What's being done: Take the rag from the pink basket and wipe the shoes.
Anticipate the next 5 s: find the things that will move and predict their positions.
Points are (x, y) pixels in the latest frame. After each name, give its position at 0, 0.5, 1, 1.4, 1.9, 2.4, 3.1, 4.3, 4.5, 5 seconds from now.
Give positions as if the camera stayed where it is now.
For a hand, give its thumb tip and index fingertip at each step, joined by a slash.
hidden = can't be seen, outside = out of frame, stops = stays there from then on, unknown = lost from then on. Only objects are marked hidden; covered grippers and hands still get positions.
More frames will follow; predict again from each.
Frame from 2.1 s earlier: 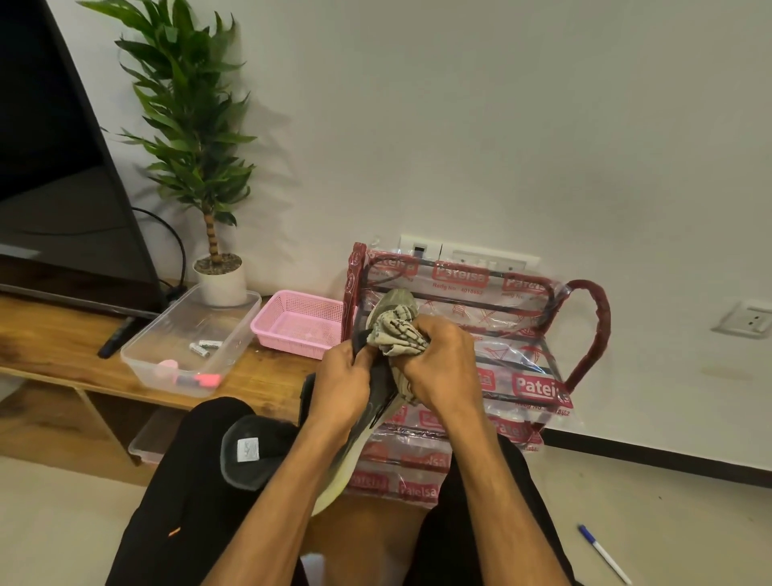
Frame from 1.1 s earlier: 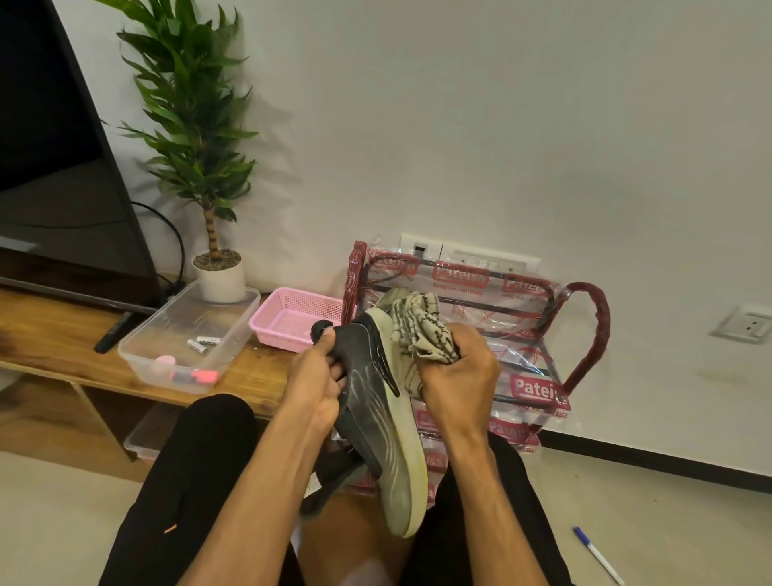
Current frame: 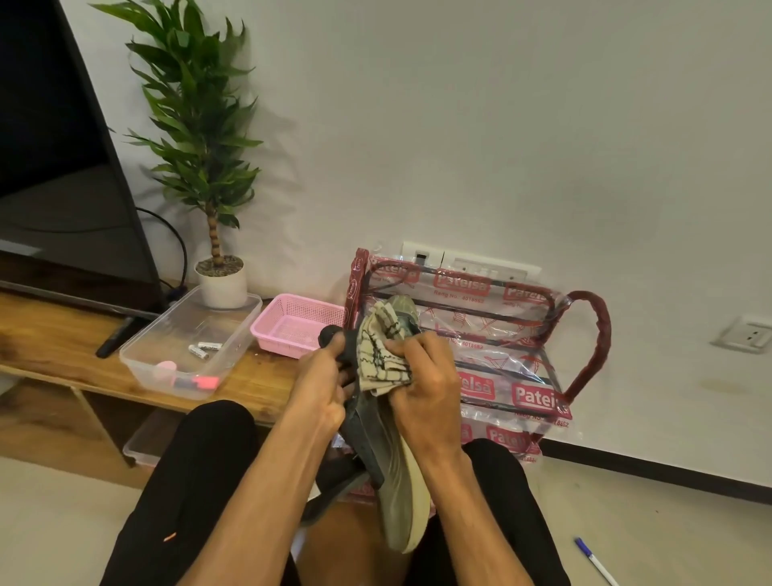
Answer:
grey-green sneaker: (378, 433) (374, 417) (372, 422) (372, 423) (376, 411) (368, 419) (383, 415) stops
checked beige rag: (384, 348) (422, 341) (386, 371) (377, 356) (409, 342) (379, 361) (389, 324) (371, 357) (403, 324) (389, 331)
left hand: (346, 338)/(354, 339) (332, 332)/(335, 334) (324, 335)/(331, 339) (328, 336)/(334, 340) (327, 326)/(335, 333) (353, 326)/(366, 331) (362, 330)/(367, 329) (349, 332)/(355, 331) (358, 331)/(358, 329) (366, 327)/(390, 323)
right hand: (382, 359)/(391, 344) (413, 350)/(425, 339) (375, 378)/(387, 372) (375, 362)/(384, 348) (399, 354)/(409, 347) (363, 368)/(381, 370) (382, 329)/(391, 323) (366, 362)/(376, 365) (397, 328)/(402, 324) (380, 339)/(389, 330)

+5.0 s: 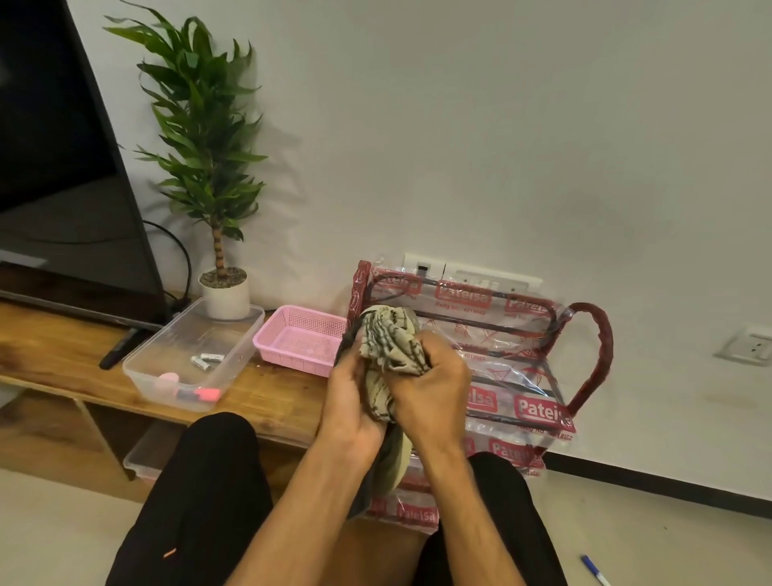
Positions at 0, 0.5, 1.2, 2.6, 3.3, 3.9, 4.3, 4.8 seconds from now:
grey-green sneaker: (384, 429) (382, 412) (370, 382) (373, 399) (378, 403) (368, 393) (380, 395) (371, 375)
checked beige rag: (391, 344) (429, 367) (396, 409) (422, 392) (393, 342) (370, 316) (372, 326) (401, 342)
left hand: (368, 340)/(392, 335) (354, 341)/(351, 341) (381, 366)/(379, 336) (343, 339)/(341, 323) (360, 341)/(370, 323) (313, 311)/(349, 304) (321, 314)/(364, 311) (305, 305)/(344, 298)
right hand: (382, 352)/(391, 343) (408, 374)/(422, 350) (385, 410)/(363, 366) (405, 401)/(410, 365) (383, 353)/(392, 314) (369, 326)/(382, 292) (374, 332)/(382, 304) (399, 353)/(404, 326)

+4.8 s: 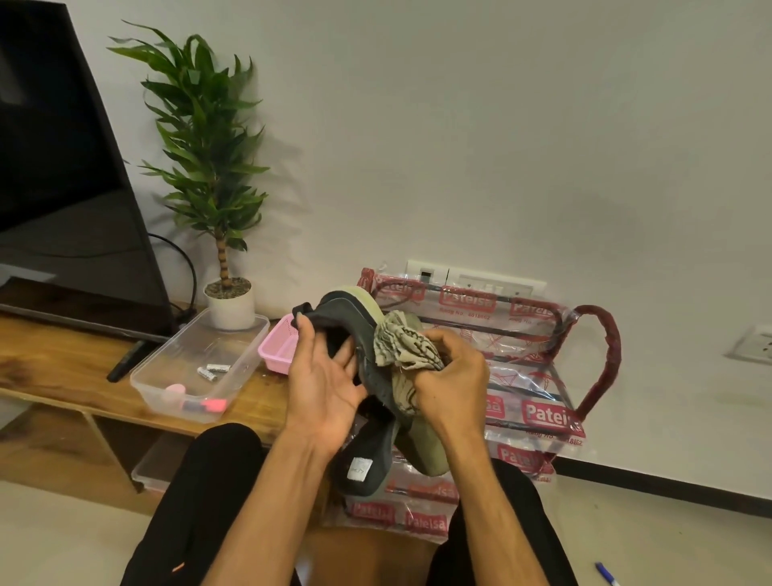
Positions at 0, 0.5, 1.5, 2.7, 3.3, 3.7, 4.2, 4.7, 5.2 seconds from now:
grey-green sneaker: (376, 384) (370, 391) (371, 378) (351, 365) (339, 358) (361, 354) (348, 347) stops
checked beige rag: (405, 350) (378, 351) (408, 353) (459, 377) (432, 369) (457, 338) (454, 293) (415, 312) (396, 330)
left hand: (309, 316)/(347, 307) (298, 323)/(347, 316) (359, 354)/(350, 322) (345, 375)/(345, 348) (336, 363)/(357, 340) (355, 362)/(366, 350) (348, 353)/(357, 335) (362, 368)/(368, 347) (376, 368)/(379, 352)
right hand: (404, 362)/(408, 334) (373, 361)/(383, 335) (405, 368)/(410, 349) (443, 379)/(455, 363) (421, 372)/(432, 337) (448, 338)/(464, 312) (448, 298)/(474, 262) (411, 317)/(420, 293) (396, 334)/(394, 312)

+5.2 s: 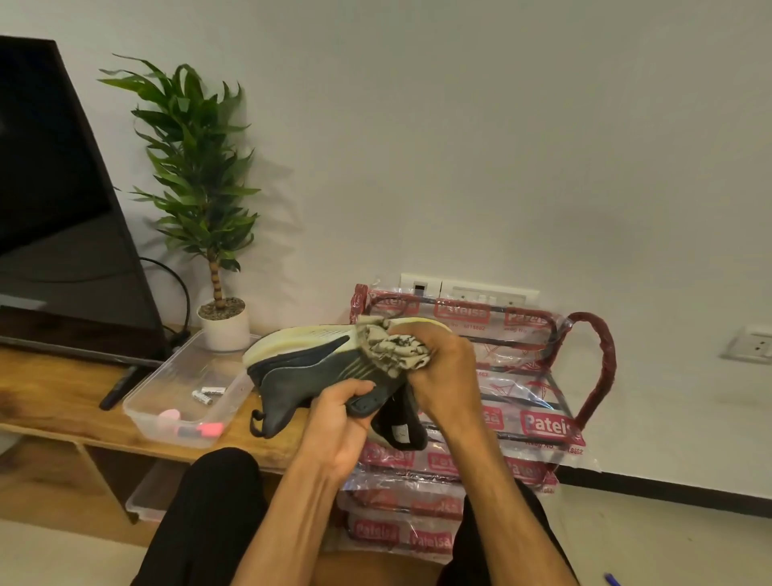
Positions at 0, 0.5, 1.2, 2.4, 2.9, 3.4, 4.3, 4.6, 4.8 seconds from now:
grey-green sneaker: (338, 366) (342, 368) (341, 379) (339, 362) (332, 370) (338, 369) (357, 370) (371, 373) (365, 371)
checked beige rag: (391, 347) (359, 378) (422, 327) (423, 309) (392, 330) (404, 329) (418, 333) (403, 334) (409, 342)
left hand: (372, 386)/(375, 369) (374, 400)/(377, 370) (377, 405)/(380, 373) (360, 347)/(373, 337) (376, 354)/(380, 346) (371, 356)/(381, 343) (362, 352)/(386, 350) (345, 350)/(391, 351) (336, 343)/(388, 345)
right hand: (390, 351)/(387, 329) (363, 381)/(352, 360) (414, 335)/(425, 310) (415, 320)/(432, 289) (396, 336)/(390, 313) (402, 334)/(407, 314) (415, 337)/(422, 322) (403, 339)/(405, 325) (411, 344)/(413, 326)

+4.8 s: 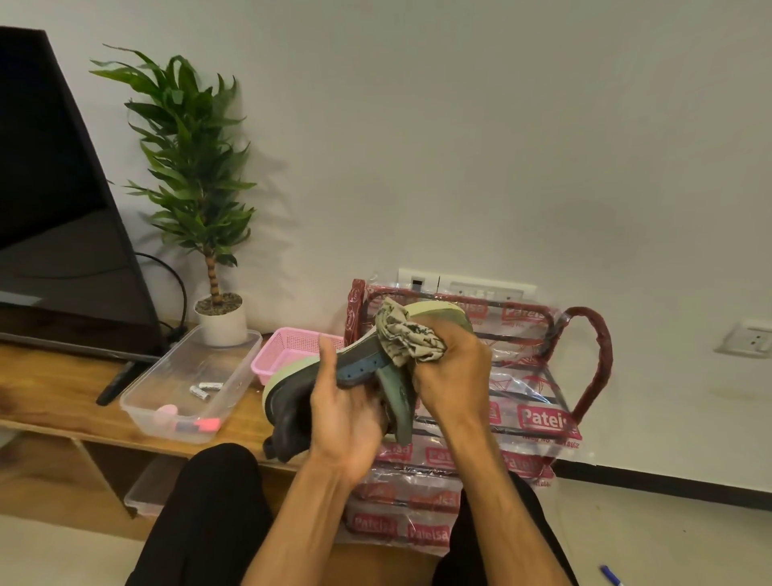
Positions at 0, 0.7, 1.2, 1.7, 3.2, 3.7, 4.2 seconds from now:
grey-green sneaker: (362, 365) (364, 351) (376, 354) (381, 356) (388, 364) stops
checked beige rag: (407, 336) (403, 343) (398, 360) (392, 375) (464, 348) (451, 333) (452, 330)
left hand: (333, 338)/(385, 339) (337, 341)/(380, 329) (344, 347)/(390, 337) (346, 349)/(394, 346) (356, 363)/(382, 342) (396, 376)/(401, 346) (387, 397)/(399, 363)
right hand: (409, 338)/(410, 320) (399, 358)/(395, 328) (393, 372)/(377, 332) (398, 384)/(371, 358) (455, 351)/(462, 325) (445, 342)/(450, 302) (447, 337)/(450, 297)

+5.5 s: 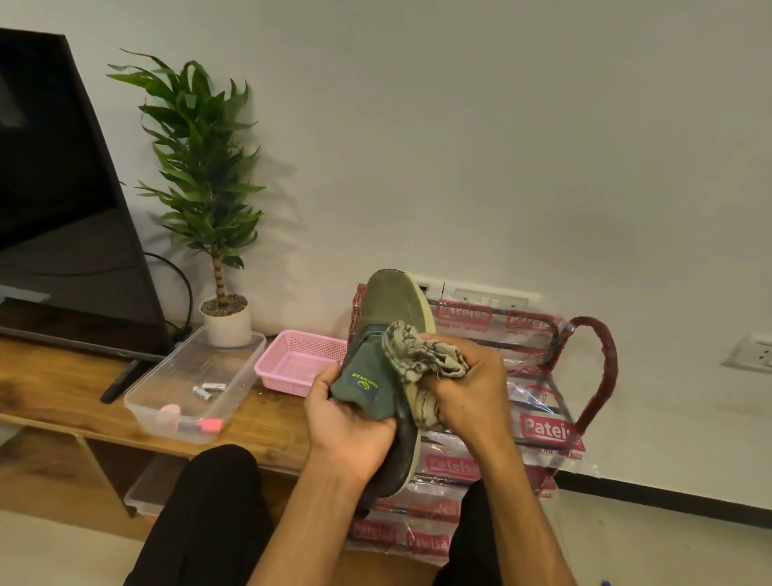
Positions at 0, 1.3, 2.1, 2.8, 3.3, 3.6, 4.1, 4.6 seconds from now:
grey-green sneaker: (380, 375) (478, 392) (470, 391) (472, 387) (466, 384) (465, 387) stops
checked beige rag: (422, 362) (526, 429) (519, 420) (525, 427) (508, 424) (516, 423) (489, 399) (487, 405)
left hand: (345, 361)/(375, 344) (463, 367)/(482, 361) (467, 353)/(476, 359) (489, 427)/(488, 408) (477, 426)/(478, 403) (463, 430)/(466, 391) (461, 440)/(463, 395) (454, 443)/(451, 389)
right hand: (416, 372)/(409, 337) (511, 422)/(517, 408) (507, 413)/(515, 400) (513, 420)/(522, 408) (498, 418)/(509, 408) (505, 416)/(518, 407) (489, 406)/(487, 388) (490, 414)/(479, 398)

